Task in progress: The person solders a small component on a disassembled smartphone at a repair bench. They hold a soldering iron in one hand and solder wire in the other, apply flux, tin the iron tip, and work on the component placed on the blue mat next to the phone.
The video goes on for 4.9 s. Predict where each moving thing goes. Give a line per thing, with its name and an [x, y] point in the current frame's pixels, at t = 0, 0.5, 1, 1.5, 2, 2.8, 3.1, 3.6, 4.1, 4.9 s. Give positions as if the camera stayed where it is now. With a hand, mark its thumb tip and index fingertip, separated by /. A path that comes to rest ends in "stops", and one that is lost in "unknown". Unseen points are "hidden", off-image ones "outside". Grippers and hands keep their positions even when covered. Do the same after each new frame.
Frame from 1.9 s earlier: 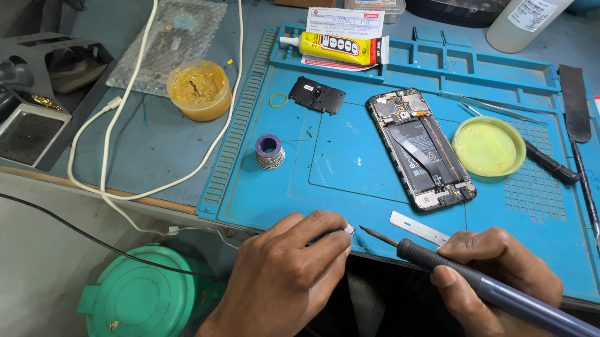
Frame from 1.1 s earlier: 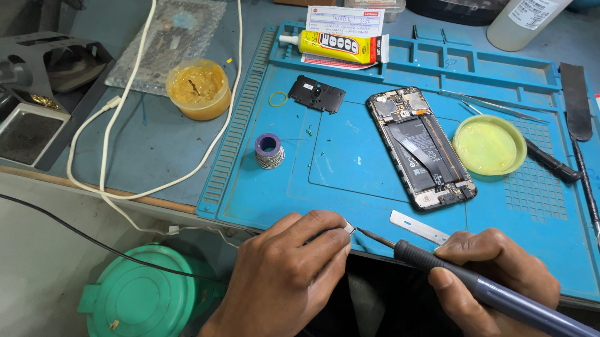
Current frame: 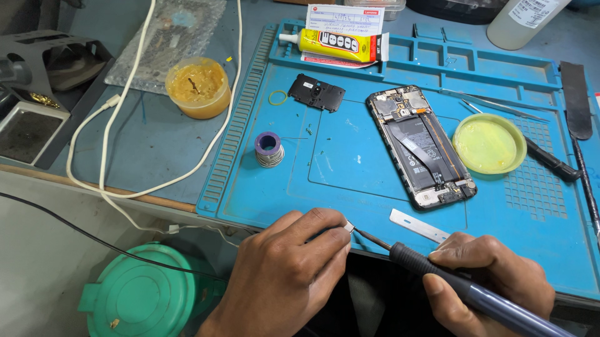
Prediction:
soldering iron with dark handle: [457, 285] [464, 286] [467, 285] [463, 286] [463, 286] [467, 286] [469, 286] [474, 292] [480, 300] [460, 256]
left hand: [345, 254]/[345, 234] [344, 254]/[348, 234] [342, 257]/[345, 237] [344, 253]/[345, 235] [340, 255]/[342, 239] [343, 259]/[339, 248] [344, 260]/[341, 249] [341, 263]/[342, 254] [341, 263]/[342, 255] [300, 209]/[293, 203]
right hand: [430, 273]/[443, 261] [436, 276]/[449, 259] [442, 270]/[455, 260] [436, 272]/[449, 260] [440, 273]/[452, 260] [459, 276]/[480, 262] [461, 278]/[477, 265] [464, 287]/[483, 261] [471, 297]/[479, 275] [448, 252]/[466, 228]

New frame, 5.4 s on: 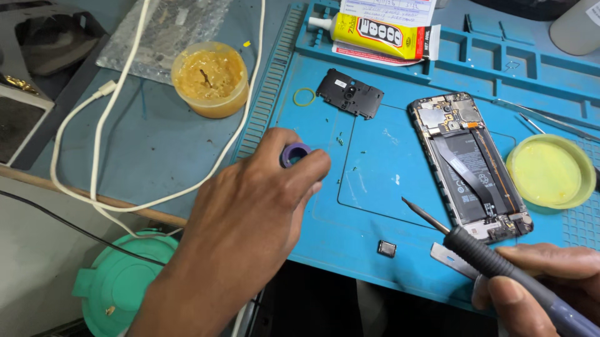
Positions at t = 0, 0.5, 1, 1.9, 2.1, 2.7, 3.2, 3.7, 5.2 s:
soldering iron with dark handle: [511, 279] [516, 317] [494, 330] [487, 331] [487, 332] [490, 332] [488, 330] stops
purple spool of solder wire: [296, 158] [343, 225] [357, 240] [358, 239] [358, 239] [326, 206] [311, 179] [312, 187] [312, 187]
left hand: [309, 187]/[310, 177] [329, 253]/[353, 239] [352, 267]/[367, 253] [356, 261]/[355, 256] [354, 259]/[351, 257] [324, 241]/[347, 223] [325, 216]/[320, 199] [366, 298]/[361, 289] [366, 295]/[371, 276]
right hand: [498, 270]/[516, 253] [503, 308]/[526, 284] [480, 321]/[514, 307] [471, 325]/[500, 305] [471, 323]/[499, 303] [473, 326]/[501, 304] [468, 322]/[494, 301] [471, 320]/[497, 300] [466, 330]/[485, 305]

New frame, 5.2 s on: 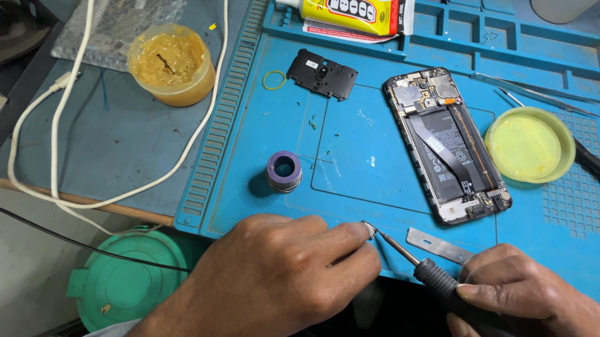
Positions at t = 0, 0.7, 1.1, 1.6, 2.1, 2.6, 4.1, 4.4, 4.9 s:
soldering iron with dark handle: [468, 307] [467, 307] [462, 310] [460, 311] [463, 313] [463, 313] [487, 310] [486, 309] [536, 281]
left hand: [343, 278]/[348, 258] [343, 274]/[348, 257] [340, 278]/[346, 261] [342, 276]/[345, 260] [341, 276]/[344, 260] [340, 278]/[343, 261] [325, 255]/[341, 239] [323, 248]/[332, 238] [341, 238]/[345, 219]
right hand: [450, 308]/[467, 282] [452, 319]/[466, 290] [455, 326]/[460, 295] [447, 325]/[452, 295] [452, 328]/[457, 298] [448, 326]/[457, 300] [459, 309]/[501, 293] [456, 308]/[500, 292] [520, 289]/[527, 229]

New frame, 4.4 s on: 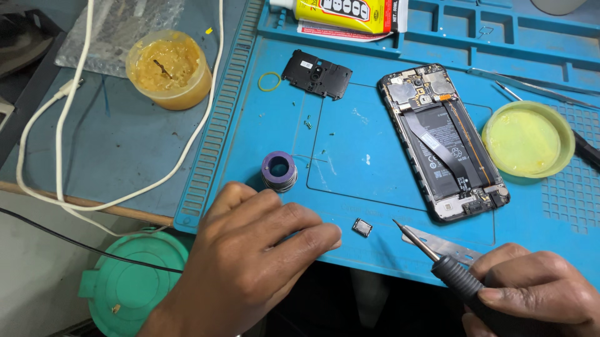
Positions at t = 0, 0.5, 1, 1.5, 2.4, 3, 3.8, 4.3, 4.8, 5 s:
soldering iron with dark handle: [486, 305] [536, 276] [515, 268] [506, 266] [443, 273] [488, 243] [427, 256] [441, 255] [505, 280] [556, 285]
left hand: [320, 245]/[329, 235] [338, 236]/[341, 216] [355, 247]/[356, 221] [372, 264]/[369, 163] [371, 273]/[375, 170] [357, 269]/[354, 252] [353, 248]/[350, 236] [350, 253]/[349, 237] [352, 259]/[354, 237] [351, 259]/[355, 238]
right hand: [457, 304]/[499, 288] [519, 284]/[526, 224] [418, 274]/[471, 251] [407, 276]/[461, 253] [338, 272]/[404, 259] [391, 256]/[462, 238] [378, 245]/[405, 241] [381, 244]/[420, 240] [429, 261]/[477, 254] [479, 280]/[504, 244]

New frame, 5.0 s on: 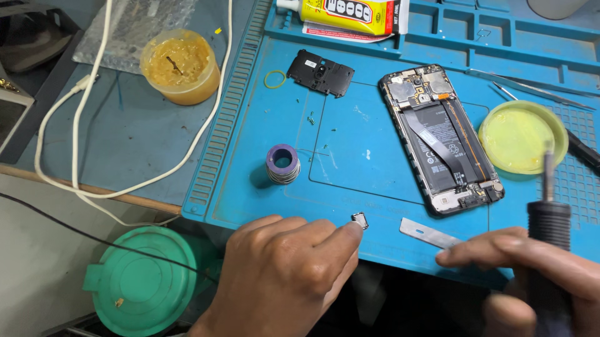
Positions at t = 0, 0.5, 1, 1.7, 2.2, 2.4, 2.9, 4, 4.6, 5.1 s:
soldering iron with dark handle: [549, 278] [513, 297] [484, 304] [467, 302] [463, 301] [464, 301] [463, 303] [498, 321] outside outside
left hand: [350, 251]/[354, 230] [346, 244]/[349, 237] [345, 245]/[348, 233] [341, 250]/[350, 228] [344, 248]/[349, 237] [343, 249]/[341, 249] [345, 250]/[346, 240] [340, 249]/[339, 250] stops
right hand: [474, 273]/[499, 238] [514, 310]/[522, 261] [477, 299]/[491, 279] [458, 291]/[468, 274] [453, 295]/[462, 273] [454, 294]/[463, 272] [453, 298]/[464, 277] [465, 313]/[477, 291] [490, 331]/[498, 309] [490, 322]/[494, 298]

